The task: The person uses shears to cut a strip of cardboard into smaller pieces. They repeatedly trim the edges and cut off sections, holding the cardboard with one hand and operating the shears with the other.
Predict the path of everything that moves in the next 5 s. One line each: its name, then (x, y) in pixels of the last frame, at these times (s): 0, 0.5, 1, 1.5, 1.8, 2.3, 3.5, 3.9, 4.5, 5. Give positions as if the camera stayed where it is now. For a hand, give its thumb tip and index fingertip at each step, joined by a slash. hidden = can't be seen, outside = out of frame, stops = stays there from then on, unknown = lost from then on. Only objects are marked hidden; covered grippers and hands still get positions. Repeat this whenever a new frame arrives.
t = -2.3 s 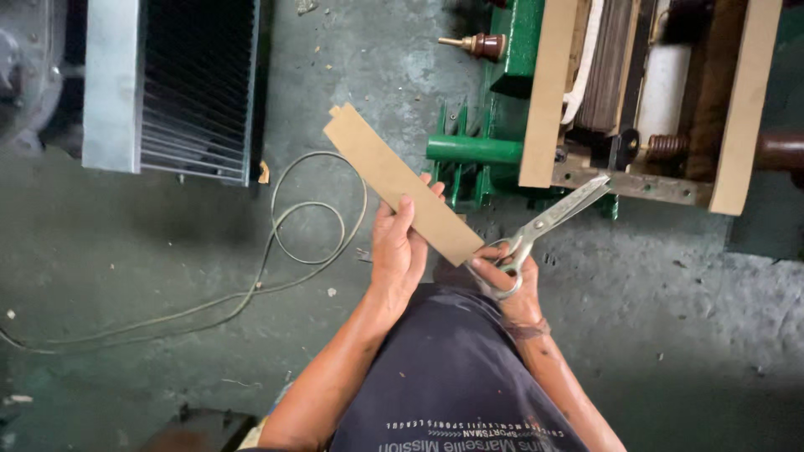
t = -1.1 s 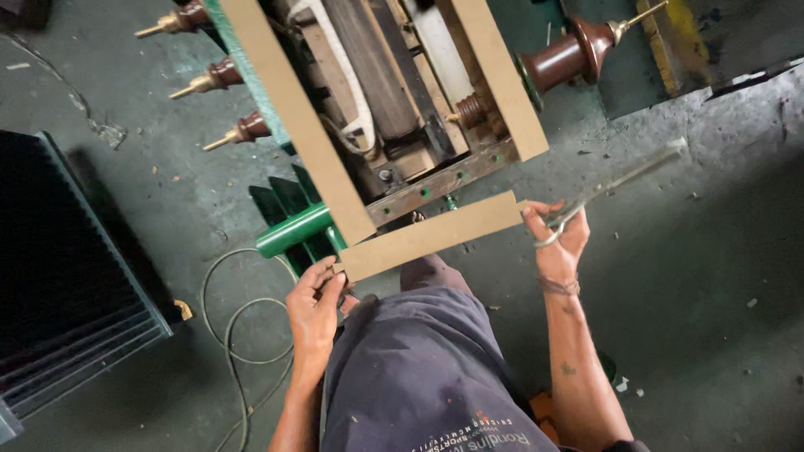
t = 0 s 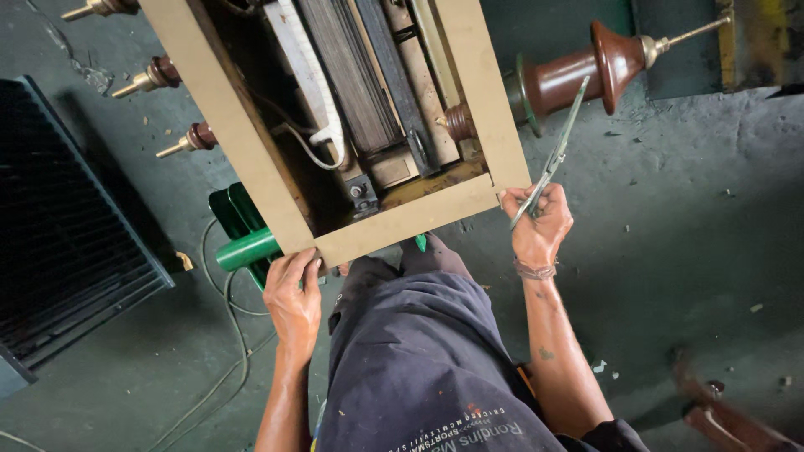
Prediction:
large metal shears: (554, 161) (587, 137) (589, 109) (589, 102) (586, 104) (590, 127) (595, 141) (572, 156) (564, 159) (586, 113)
tan cardboard strip with tabbed ends: (406, 220) (414, 215) (425, 199) (422, 202) (433, 200) (427, 207) (415, 222) (405, 228) (405, 225) (456, 183)
left hand: (314, 262)/(310, 251) (307, 264)/(297, 251) (310, 249)/(286, 238) (325, 248)/(269, 235) (339, 243)/(328, 212) (344, 259)/(333, 226) (387, 267)/(373, 231) (461, 221)/(462, 210) (461, 221)/(465, 205) (390, 261)/(385, 253)
right hand: (505, 194)/(527, 195) (530, 181)/(557, 169) (536, 152)/(563, 140) (533, 146)/(563, 139) (531, 149)/(561, 139) (531, 174)/(562, 162) (537, 184)/(571, 177) (522, 187)/(552, 181) (509, 195)/(546, 192) (537, 167)/(578, 156)

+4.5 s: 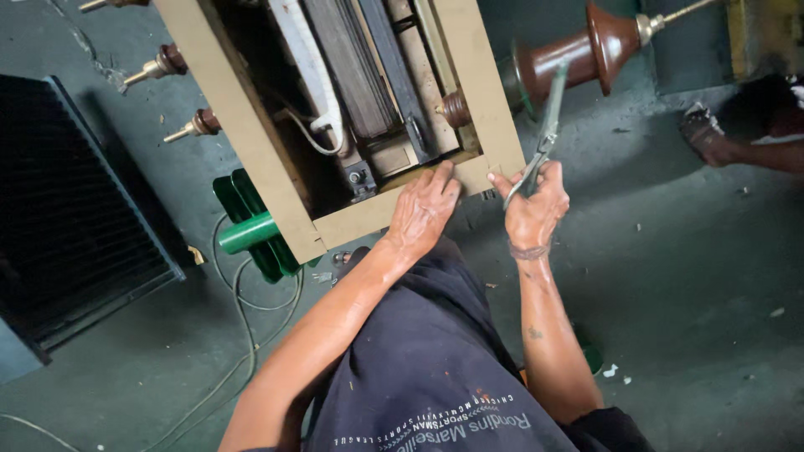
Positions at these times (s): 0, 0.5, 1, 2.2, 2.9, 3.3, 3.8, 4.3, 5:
large metal shears: (545, 142) (571, 101) (459, 154) outside outside outside outside outside outside
tan cardboard strip with tabbed ends: (396, 205) (450, 171) (443, 162) hidden hidden hidden hidden hidden hidden
left hand: (449, 201)/(452, 186) (380, 237)/(376, 230) (219, 298)/(219, 294) outside outside outside outside outside outside
right hand: (494, 177)/(529, 174) (526, 155)/(564, 143) (431, 169)/(446, 166) outside outside outside outside outside outside

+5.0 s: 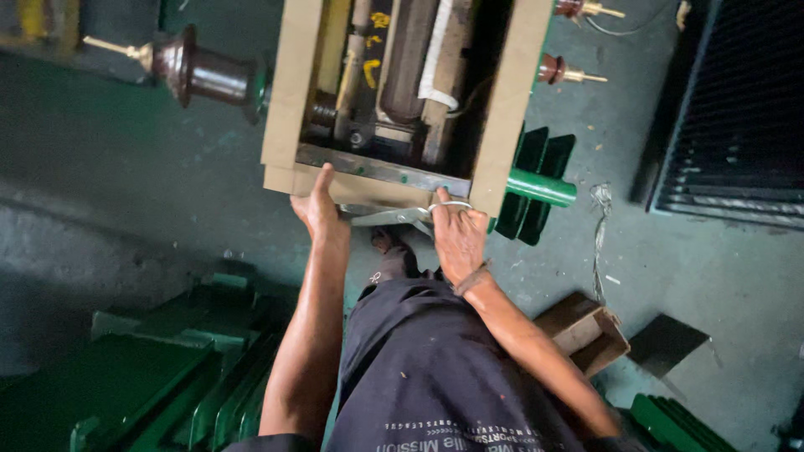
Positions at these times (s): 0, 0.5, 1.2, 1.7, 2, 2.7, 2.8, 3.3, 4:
large metal shears: (402, 216) (418, 250) (558, 219) (687, 272) (784, 290) (625, 352) (618, 354) (610, 377) (608, 387)
tan creased cardboard strip: (374, 192) (332, 232) (413, 268) (550, 323) (630, 336) (622, 353) (624, 358) (616, 368) (611, 374)
left hand: (331, 168)/(308, 162) (363, 227)/(370, 210) (406, 262)/(411, 240) (530, 341)/(521, 326) (622, 341)/(612, 315) (610, 343)/(601, 323) (609, 349)/(600, 329) (601, 354)/(592, 345) (601, 356)/(590, 353)
right hand: (444, 220)/(440, 203) (434, 263)/(431, 235) (508, 256)/(538, 249) (587, 325)/(614, 304) (656, 326)/(697, 313) (654, 430)/(622, 372) (637, 431)/(619, 383) outside/(610, 406) (605, 445)/(610, 425)

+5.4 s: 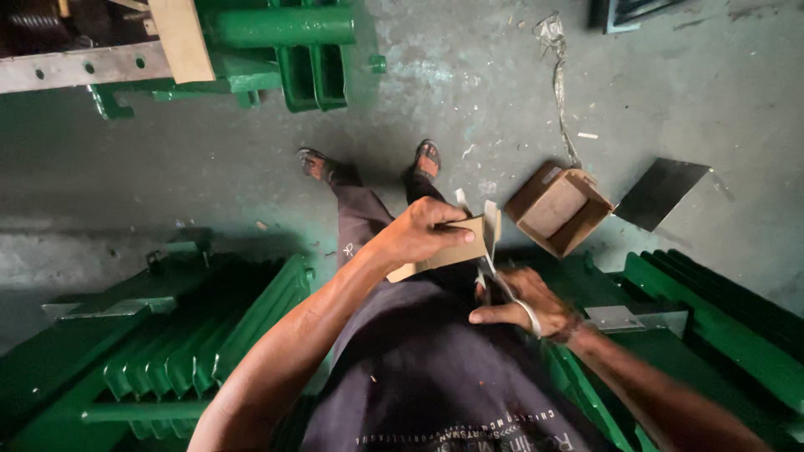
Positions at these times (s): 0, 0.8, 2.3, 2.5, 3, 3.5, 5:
large metal shears: (490, 266) (489, 242) (556, 171) (531, 120) (486, 86) (476, 177) (453, 195)
tan creased cardboard strip: (446, 250) (447, 233) (437, 203) (428, 185) (385, 160) (360, 150) (372, 163)
left hand: (471, 239)/(460, 238) (471, 221)/(468, 214) (441, 182)/(446, 172) (411, 170)/(405, 151) (380, 176)/(399, 149) (388, 162)/(389, 141) (411, 165)/(419, 161)
right hand: (473, 319)/(485, 298) (474, 316)/(486, 284) (511, 240)/(522, 216) (467, 198)/(492, 175) (443, 191)/(462, 160) (484, 264)/(477, 208) (441, 243)/(442, 204)

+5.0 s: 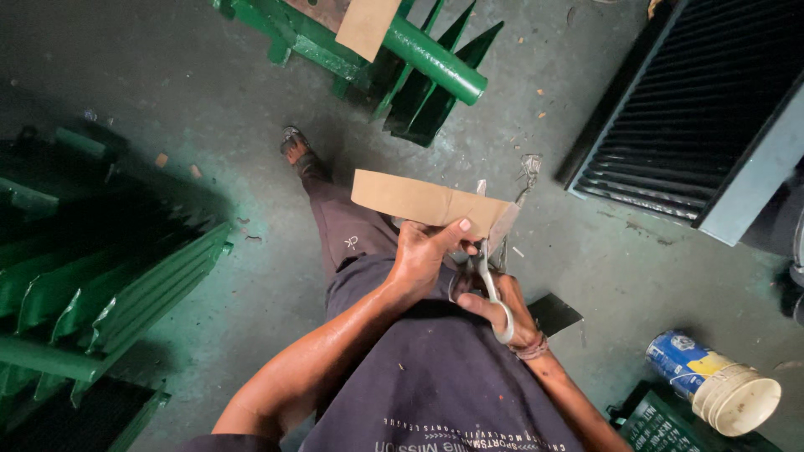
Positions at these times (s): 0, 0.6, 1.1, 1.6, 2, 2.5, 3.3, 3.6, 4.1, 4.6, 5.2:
large metal shears: (485, 264) (482, 254) (492, 265) (483, 278) (479, 281) (482, 285) (555, 229) (557, 232) (536, 250) (496, 270) (489, 270)
tan creased cardboard strip: (432, 203) (437, 200) (428, 190) (440, 178) (449, 173) (452, 186) (442, 201) (448, 209) (442, 206) (444, 213) (446, 207)
left hand: (466, 224)/(470, 223) (464, 219)/(466, 210) (452, 218)/(457, 215) (464, 234)/(462, 237) (465, 242)/(451, 236) (464, 244)/(453, 239) (469, 240)/(470, 246) (460, 232)/(463, 244) (459, 220)/(467, 222) (469, 234)/(476, 236) (466, 225)/(473, 230)
right hand: (464, 297)/(463, 264) (447, 305)/(449, 275) (495, 348)/(486, 298) (469, 346)/(472, 287) (453, 324)/(468, 300) (457, 327)/(467, 297) (482, 265)/(506, 255) (479, 265)/(509, 252) (490, 327)/(493, 267) (471, 322)/(466, 287) (484, 340)/(461, 297)

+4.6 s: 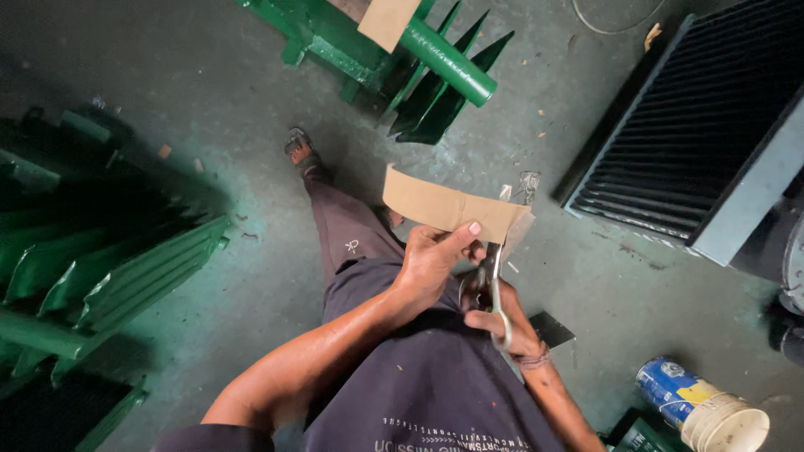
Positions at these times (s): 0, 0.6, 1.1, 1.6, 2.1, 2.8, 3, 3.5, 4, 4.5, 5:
large metal shears: (498, 267) (490, 269) (560, 207) (571, 203) (504, 295) (495, 284) (485, 284) (550, 238) (557, 220) (615, 182) (495, 101)
tan creased cardboard strip: (450, 207) (452, 202) (494, 228) (497, 222) (502, 193) (495, 187) (493, 191) (492, 198) (479, 210) (534, 181) (446, 100)
left hand: (473, 229)/(480, 232) (471, 221)/(477, 228) (491, 258)/(489, 269) (496, 263)/(497, 272) (503, 239)/(499, 250) (497, 250)/(485, 256) (490, 248)/(482, 254) (490, 244)/(483, 252) (483, 272)/(487, 262) (479, 231)/(469, 226) (387, 181)/(389, 174)
right hand: (471, 316)/(466, 285) (482, 336)/(460, 296) (510, 252)/(517, 234) (508, 250)/(522, 231) (489, 364)/(478, 307) (478, 329)/(465, 301) (454, 321)/(461, 306) (519, 278)/(500, 265) (502, 243)/(503, 238) (545, 184)/(559, 173) (449, 153)/(469, 133)

